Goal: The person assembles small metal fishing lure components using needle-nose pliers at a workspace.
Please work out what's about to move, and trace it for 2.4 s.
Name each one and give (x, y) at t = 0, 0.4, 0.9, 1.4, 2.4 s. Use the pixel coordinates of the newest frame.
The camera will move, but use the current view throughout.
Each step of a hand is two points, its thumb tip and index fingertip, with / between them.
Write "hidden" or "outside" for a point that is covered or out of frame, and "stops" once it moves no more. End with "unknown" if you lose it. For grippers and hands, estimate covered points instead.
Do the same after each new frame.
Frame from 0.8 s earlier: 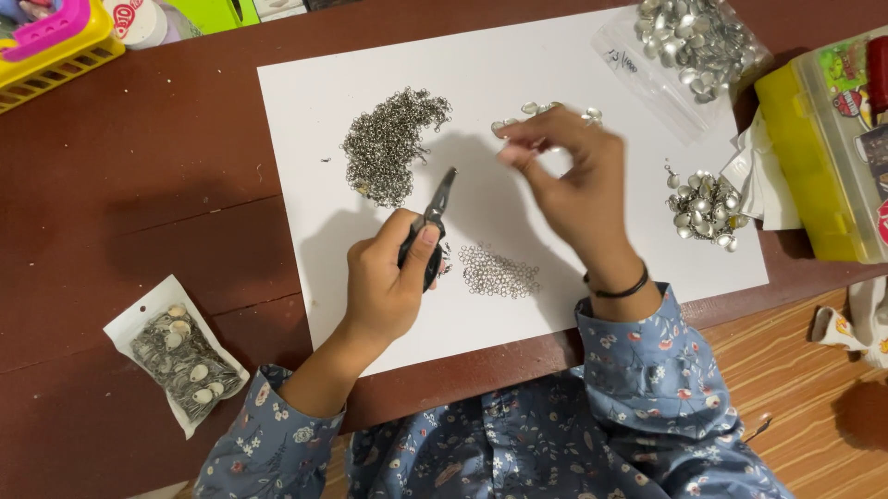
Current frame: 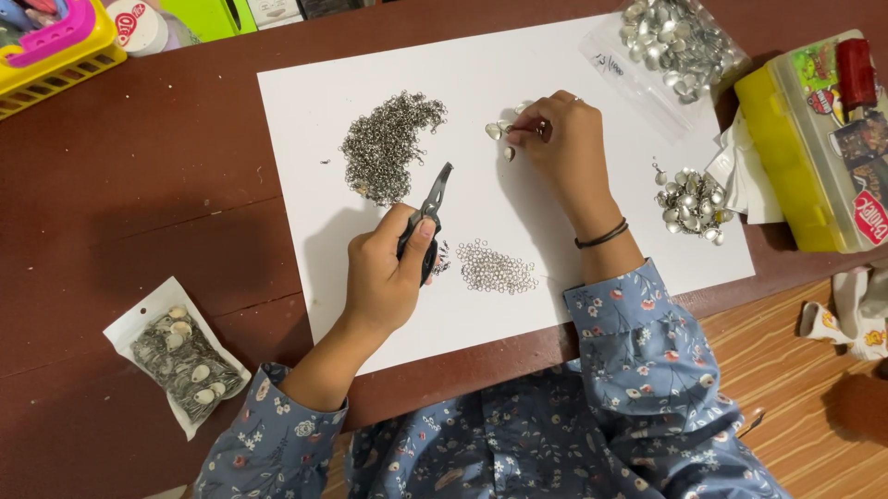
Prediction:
left hand: (432, 224)/(431, 244) (434, 226)/(432, 244) (433, 229)/(431, 246) (433, 231)/(429, 251) (431, 235)/(438, 260)
right hand: (517, 137)/(516, 130) (517, 130)/(506, 109) (528, 128)/(516, 113) (543, 114)/(532, 97) (485, 168)/(488, 175)

